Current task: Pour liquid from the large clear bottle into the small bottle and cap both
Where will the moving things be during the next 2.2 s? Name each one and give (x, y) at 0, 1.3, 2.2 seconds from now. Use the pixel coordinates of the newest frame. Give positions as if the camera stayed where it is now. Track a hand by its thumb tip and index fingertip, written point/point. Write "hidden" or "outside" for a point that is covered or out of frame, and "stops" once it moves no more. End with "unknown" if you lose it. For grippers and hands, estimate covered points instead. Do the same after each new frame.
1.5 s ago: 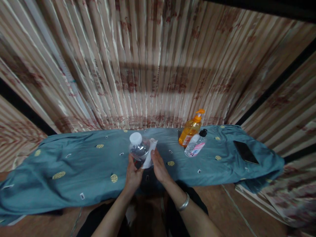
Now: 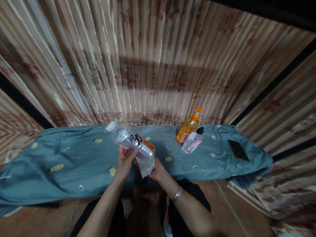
white tissue: (146, 165) (154, 156) (140, 146)
right hand: (146, 151)/(138, 152) (158, 165)/(154, 151) (140, 140)/(136, 142)

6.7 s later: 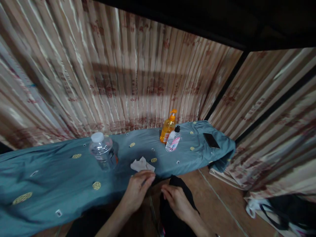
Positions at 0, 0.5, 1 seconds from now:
right hand: (163, 188)/(161, 198) (205, 157)/(206, 151) (205, 145)/(215, 145)

